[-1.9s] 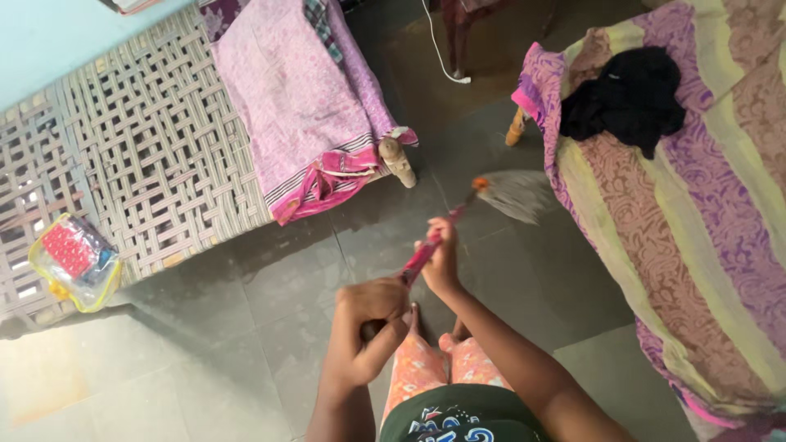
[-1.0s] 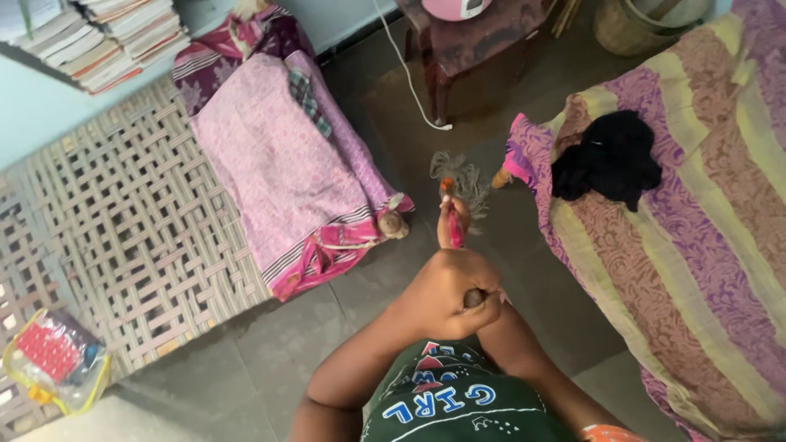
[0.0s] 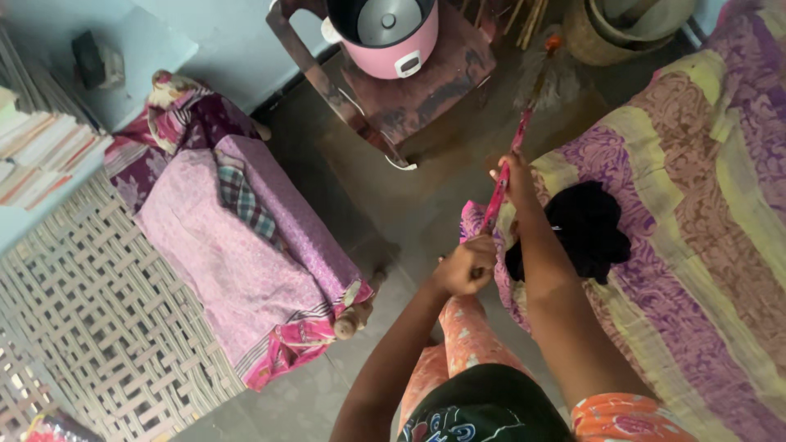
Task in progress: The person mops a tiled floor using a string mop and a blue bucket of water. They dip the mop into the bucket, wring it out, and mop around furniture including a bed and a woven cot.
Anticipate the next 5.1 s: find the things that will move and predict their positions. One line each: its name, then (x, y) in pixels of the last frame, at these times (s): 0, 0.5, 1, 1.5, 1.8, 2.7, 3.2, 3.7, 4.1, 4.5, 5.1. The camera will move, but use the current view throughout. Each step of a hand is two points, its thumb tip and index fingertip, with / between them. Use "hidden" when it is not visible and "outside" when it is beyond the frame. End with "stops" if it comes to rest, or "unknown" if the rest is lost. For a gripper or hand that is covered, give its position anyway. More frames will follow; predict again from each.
string mop with pink handle: (517, 141) (420, 226) (413, 232) (391, 246) (372, 315) (286, 210) (299, 319) (300, 223) (333, 208) (307, 330) outside
left hand: (487, 277)/(479, 273) (354, 392)/(339, 395) (413, 429)/(402, 428) outside outside (367, 316)/(363, 317) outside (376, 338)/(364, 341) (403, 352)/(393, 356) outside outside
right hand: (489, 166)/(499, 159) (384, 253)/(407, 257) (405, 263)/(418, 262) (386, 284)/(404, 275) (362, 352)/(382, 349) (326, 243)/(318, 232) (343, 346)/(354, 325) (329, 248)/(340, 241) (354, 236)/(365, 232) (334, 335)/(342, 330) (358, 440)/(374, 436)

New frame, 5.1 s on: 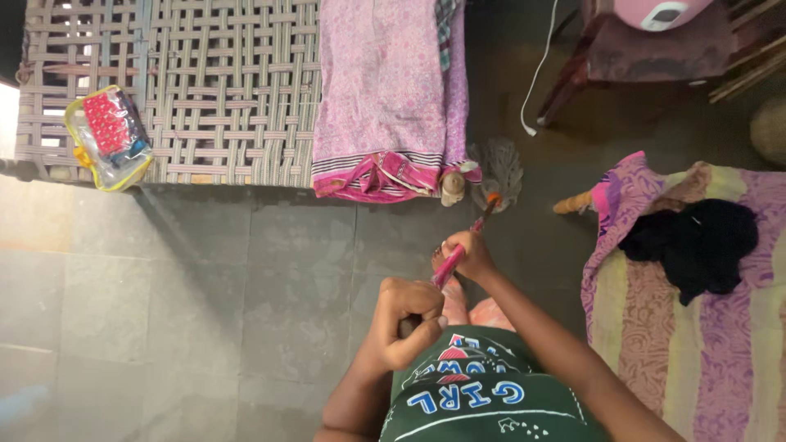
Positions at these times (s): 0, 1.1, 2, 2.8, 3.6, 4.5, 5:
string mop with pink handle: (468, 237) (364, 422) (183, 408) (223, 387) (135, 324) (209, 292) (232, 314)
left hand: (439, 326)/(411, 327) outside outside outside outside (81, 423)/(90, 422) (119, 432)/(120, 425)
right hand: (444, 246)/(458, 253) (355, 393)/(357, 379) (227, 382)/(229, 378) (248, 386)/(263, 382) (183, 323)/(195, 323) (239, 304)/(247, 301) (261, 308)/(264, 314)

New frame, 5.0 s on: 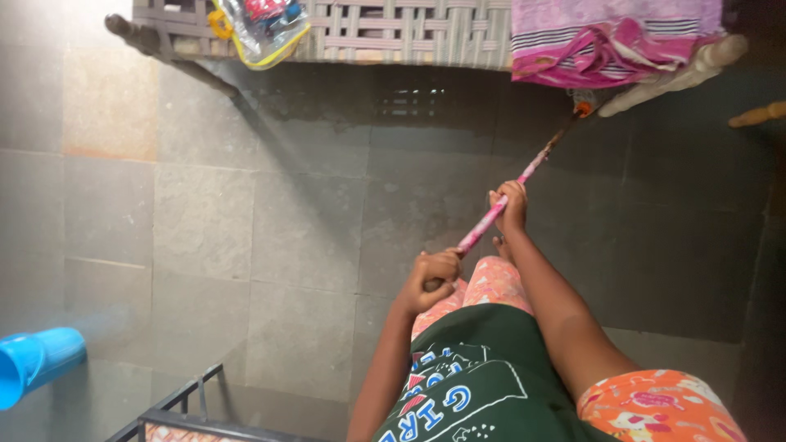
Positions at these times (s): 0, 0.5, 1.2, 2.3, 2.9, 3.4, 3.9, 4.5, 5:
string mop with pink handle: (524, 176) (313, 192) (208, 184) (84, 116) (74, 113) (222, 109) (389, 105) (224, 145) (287, 136)
left hand: (453, 288)/(445, 283) (326, 333)/(311, 334) (115, 285)/(111, 291) outside outside (79, 188)/(85, 182) (289, 169)/(287, 170) (155, 254)/(161, 250) (256, 224)/(259, 220)
right hand: (490, 192)/(498, 197) (328, 213)/(336, 212) (259, 229)/(273, 225) (169, 126)/(163, 113) (127, 154)/(144, 147) (225, 145)/(235, 144) (389, 138)/(389, 133) (211, 192)/(207, 188) (286, 171)/(284, 171)

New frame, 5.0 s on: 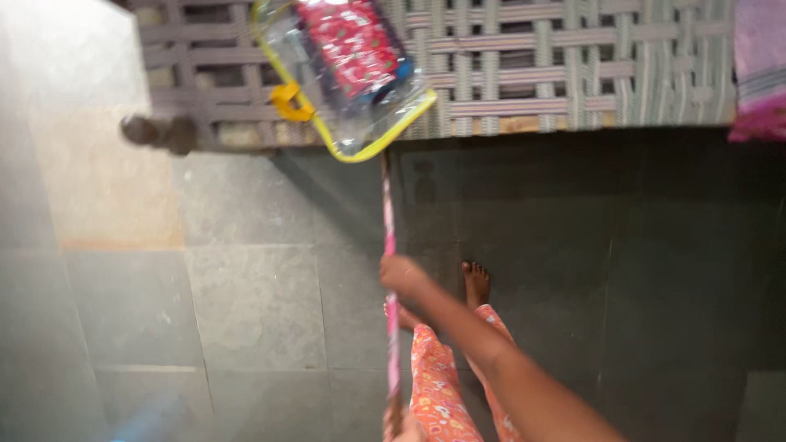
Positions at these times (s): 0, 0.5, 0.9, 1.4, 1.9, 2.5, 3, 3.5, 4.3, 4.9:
string mop with pink handle: (389, 239) (548, 190) (576, 237) (408, 301) (577, 406) outside outside outside outside outside
left hand: (392, 386)/(394, 378) (456, 318)/(451, 317) (427, 339)/(423, 336) outside outside outside outside outside outside outside
right hand: (392, 282)/(389, 282) (530, 215)/(526, 212) (521, 260)/(523, 258) (336, 315)/(353, 313) (495, 355)/(496, 353) outside outside outside outside (462, 411)/(482, 407)

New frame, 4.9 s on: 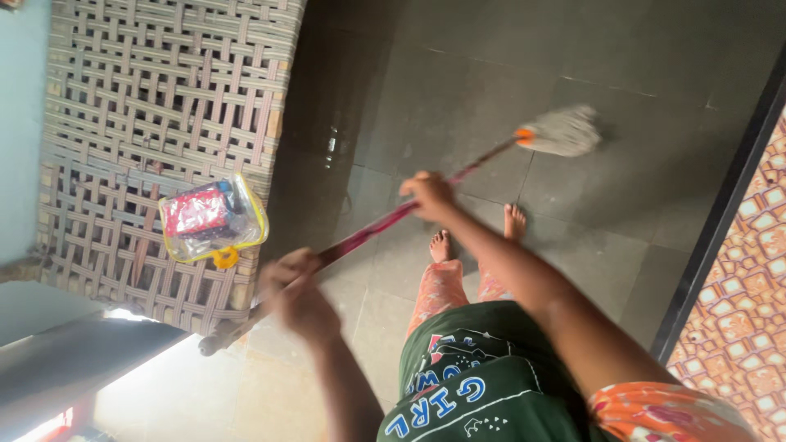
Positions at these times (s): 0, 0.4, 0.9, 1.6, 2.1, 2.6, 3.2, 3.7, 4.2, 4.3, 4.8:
string mop with pink handle: (450, 184) (368, 210) (562, 114) (724, 200) (614, 314) (581, 203) (540, 377) (499, 433) (390, 343) (359, 352) (379, 390)
left hand: (295, 283)/(296, 282) (223, 343)/(231, 332) (425, 176)/(426, 184) (619, 198)/(628, 206) (556, 280)/(561, 284) (489, 290)/(493, 295) outside outside outside outside outside
right hand: (415, 209)/(408, 194) (335, 240)/(346, 237) (500, 144)/(506, 144) (643, 216)/(656, 205) (565, 287)/(579, 295) (522, 189)/(539, 186) (485, 310)/(495, 328) (462, 362)/(467, 370) (371, 310)/(364, 303) (342, 325)/(341, 315) (380, 352)/(382, 345)

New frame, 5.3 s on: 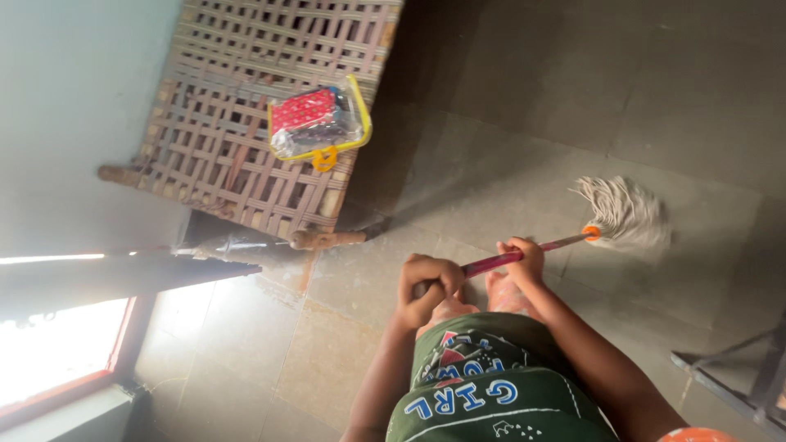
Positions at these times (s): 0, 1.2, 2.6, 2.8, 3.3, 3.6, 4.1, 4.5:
string mop with pink handle: (537, 249) (451, 398) outside outside (178, 396) (153, 309) (142, 312) (136, 354)
left hand: (440, 293)/(444, 296) outside outside outside outside (136, 404)/(138, 407) (112, 426)/(122, 416) outside
right hand: (498, 243)/(508, 251) (452, 353)/(445, 333) outside/(313, 436) outside (222, 354)/(224, 355) (202, 299)/(193, 299) (192, 314)/(193, 307) (195, 342)/(197, 337)

